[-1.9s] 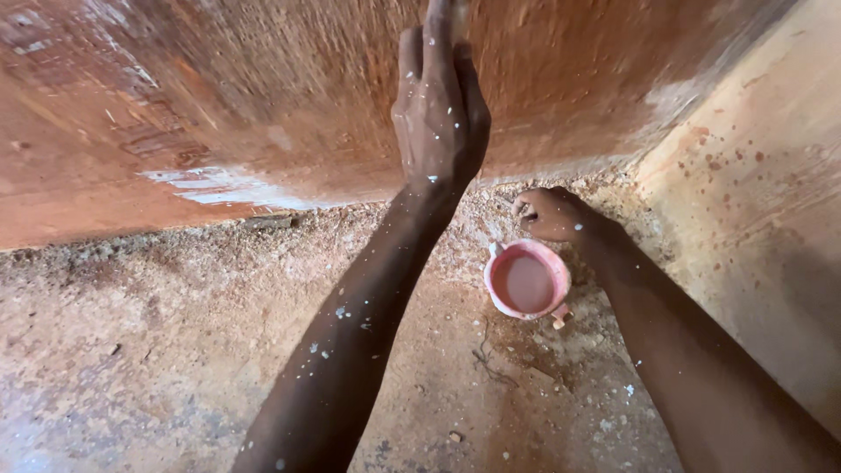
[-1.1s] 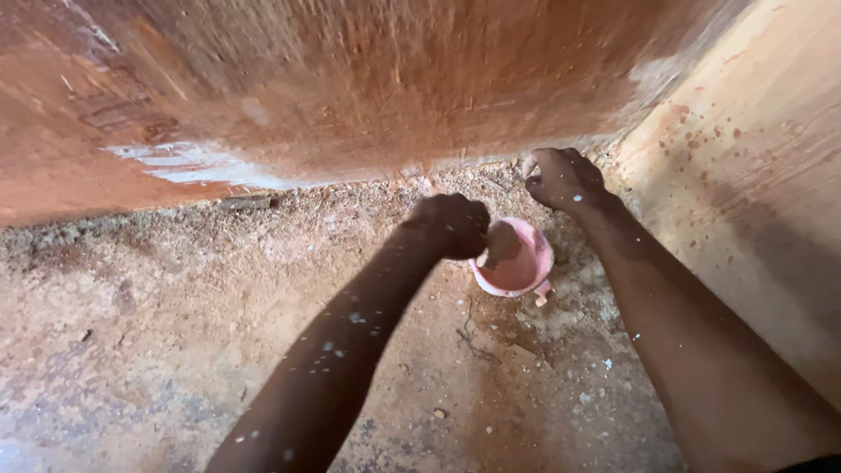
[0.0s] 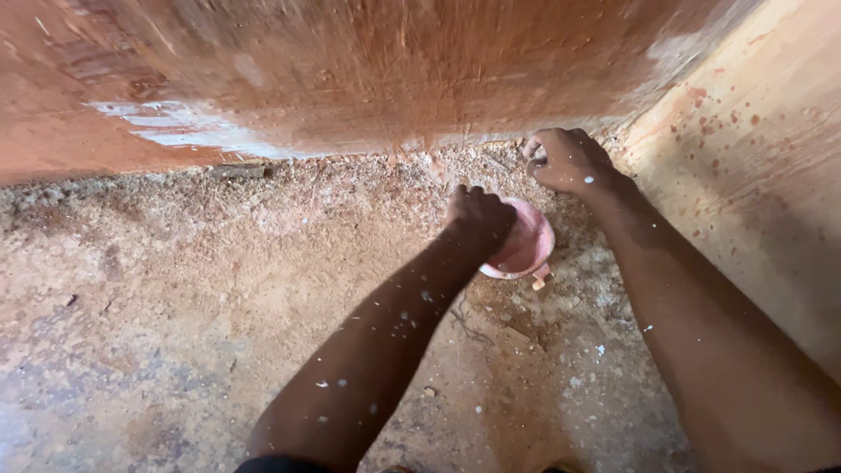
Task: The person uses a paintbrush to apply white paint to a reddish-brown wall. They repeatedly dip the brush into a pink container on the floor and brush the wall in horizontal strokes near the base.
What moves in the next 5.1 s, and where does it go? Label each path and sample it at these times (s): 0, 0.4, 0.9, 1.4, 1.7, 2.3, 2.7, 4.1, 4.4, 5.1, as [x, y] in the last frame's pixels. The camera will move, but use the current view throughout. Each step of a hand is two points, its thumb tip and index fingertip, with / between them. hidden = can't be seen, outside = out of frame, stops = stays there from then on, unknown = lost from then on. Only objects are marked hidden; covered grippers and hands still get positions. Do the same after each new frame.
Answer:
wooden-handled paintbrush: [506, 248] [471, 219] [434, 122] outside outside outside outside [444, 138] outside [337, 116]
left hand: [501, 256]/[490, 229] [442, 211]/[441, 205] [403, 147]/[406, 139] outside [386, 27]/[377, 6] [430, 21]/outside outside [436, 153]/[433, 147] outside [324, 133]/[331, 134]

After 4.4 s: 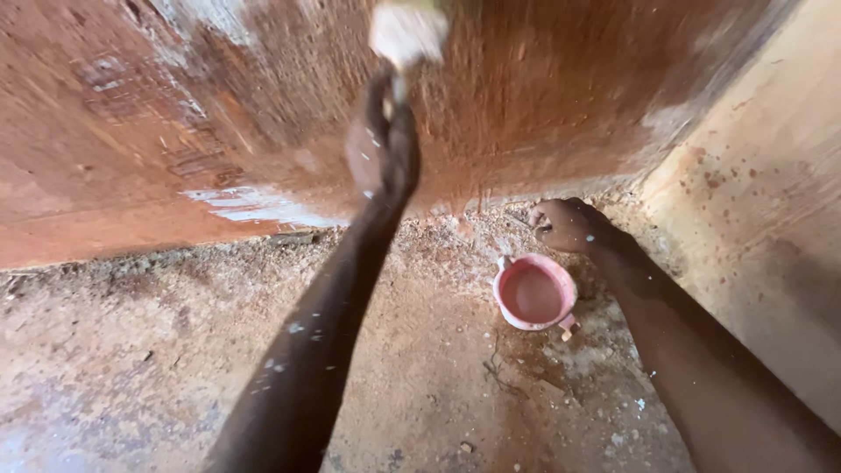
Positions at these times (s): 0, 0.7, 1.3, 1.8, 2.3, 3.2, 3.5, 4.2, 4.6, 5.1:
wooden-handled paintbrush: [405, 35] [378, 188] [319, 111] [252, 108] [255, 183] [255, 165] [277, 194] [314, 187] [460, 233] [499, 251]
left hand: [401, 89]/[392, 71] [367, 202]/[373, 203] [311, 147]/[312, 143] [251, 149]/[243, 139] [245, 208]/[254, 210] [244, 193]/[246, 185] [265, 202]/[270, 200] [308, 214]/[314, 202] [442, 238]/[432, 241] [497, 224]/[490, 237]
right hand: [544, 235]/[537, 221] [551, 225]/[547, 221] [553, 224]/[545, 223] [553, 235]/[547, 226] [552, 243]/[546, 232] [550, 238]/[545, 227] [553, 238]/[548, 227] [547, 237]/[540, 230] [494, 261]/[482, 224] [498, 253]/[491, 234]

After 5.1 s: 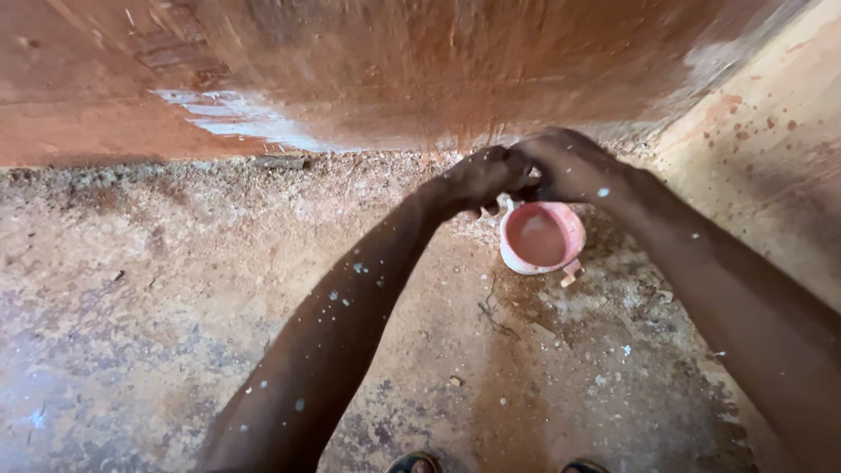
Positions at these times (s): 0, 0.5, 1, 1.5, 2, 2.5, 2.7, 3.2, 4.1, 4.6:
wooden-handled paintbrush: [517, 199] [558, 222] [545, 231] [544, 229] [538, 243] [556, 244] [563, 252] [616, 180] outside [732, 88]
left hand: [525, 166]/[512, 182] [425, 124]/[418, 128] [378, 155]/[369, 150] [381, 155]/[372, 151] [379, 153]/[370, 150] [378, 153]/[369, 149] [376, 152]/[368, 149] [382, 158]/[374, 152] [406, 175]/[397, 167] [401, 184]/[393, 176]
right hand: [521, 199]/[515, 178] [570, 187]/[580, 188] [555, 226]/[550, 211] [555, 230]/[553, 213] [551, 241]/[549, 224] [586, 233]/[585, 222] [587, 242]/[578, 229] [682, 205]/[657, 186] outside [736, 135]/[756, 120]

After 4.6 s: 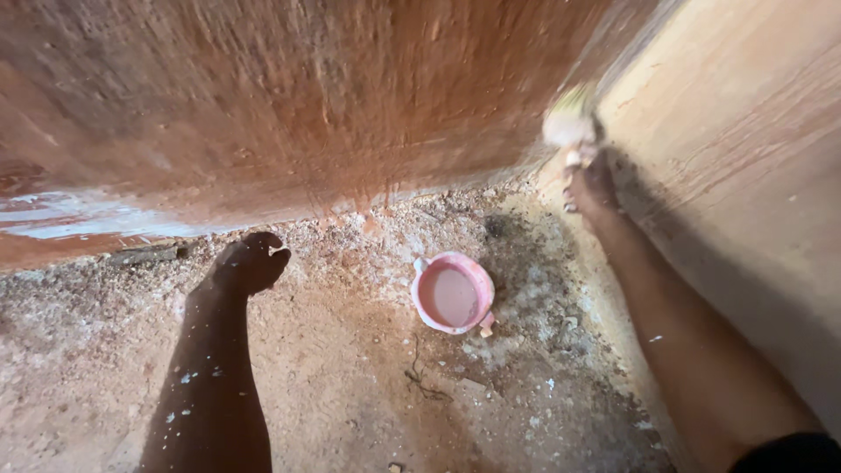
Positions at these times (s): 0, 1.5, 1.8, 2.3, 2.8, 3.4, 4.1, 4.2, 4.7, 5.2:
wooden-handled paintbrush: [569, 127] [547, 69] [514, 129] [476, 198] outside [432, 152] [434, 174] [446, 178] [475, 275] [454, 300]
left hand: [288, 254]/[278, 246] [276, 250]/[266, 239] [277, 247]/[267, 236] [274, 246]/[264, 235] [274, 249]/[264, 237] [270, 249]/[260, 235] [267, 248]/[258, 236] [265, 248]/[256, 235] [260, 250]/[250, 237] [265, 249]/[259, 238]
right hand: [581, 166]/[592, 151] [564, 110]/[566, 71] [600, 6]/outside [479, 211]/[483, 187] [484, 20]/outside [447, 183]/[447, 158] [467, 193]/[463, 168] [486, 201]/[483, 180] [515, 257]/[508, 247] [471, 296]/[465, 289]

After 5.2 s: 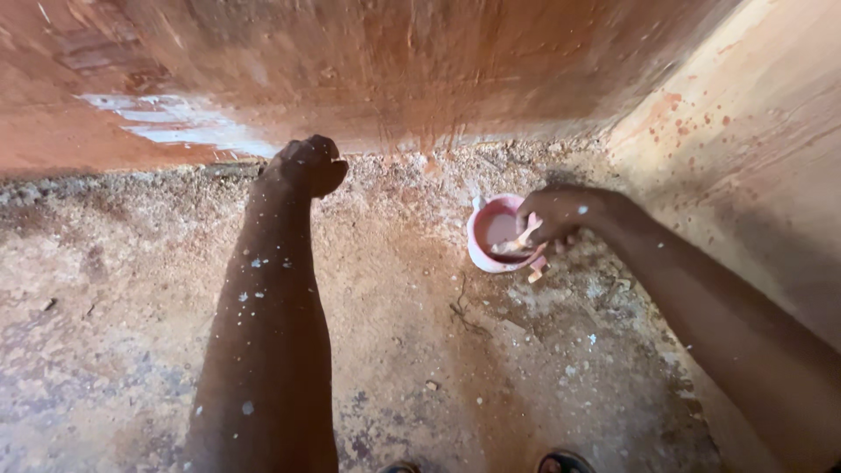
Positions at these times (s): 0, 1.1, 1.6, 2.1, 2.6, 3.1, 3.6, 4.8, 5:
wooden-handled paintbrush: [514, 246] [507, 241] [543, 187] [545, 143] [405, 154] [538, 139] [476, 129] [405, 103] [449, 96]
left hand: [342, 165]/[337, 155] [348, 164]/[342, 151] [348, 164]/[344, 149] [390, 159]/[386, 148] [354, 169]/[359, 167] [367, 166]/[371, 165] [358, 161]/[363, 158] [351, 153]/[350, 147] [351, 157]/[348, 150]
right hand: [533, 243]/[526, 236] [526, 234]/[525, 231] [598, 170]/[585, 176] [560, 155]/[559, 156] [426, 171]/[422, 156] [543, 156]/[546, 151] [484, 148]/[483, 145] [430, 152]/[432, 122] [473, 149]/[473, 123]

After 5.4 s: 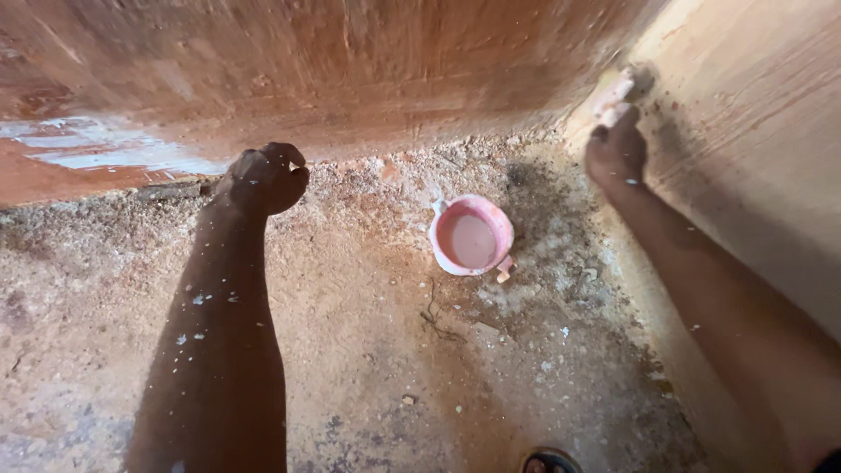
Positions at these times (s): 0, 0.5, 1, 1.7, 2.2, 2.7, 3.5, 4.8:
wooden-handled paintbrush: [612, 96] [305, 143] [492, 212] [465, 226] [473, 231] [487, 141] [376, 110] [320, 135]
left hand: [302, 171]/[299, 161] [267, 181]/[263, 173] [277, 180]/[274, 169] [279, 175]/[277, 164] [285, 175]/[284, 161] [335, 199]/[332, 204] [391, 161]/[383, 163] [322, 160]/[328, 171]
right hand: [594, 125]/[620, 100] [351, 185]/[340, 152] [527, 193]/[519, 190] [484, 231]/[477, 220] [494, 226]/[493, 220] [532, 135]/[533, 136] [422, 157]/[413, 158] [493, 136]/[490, 122]

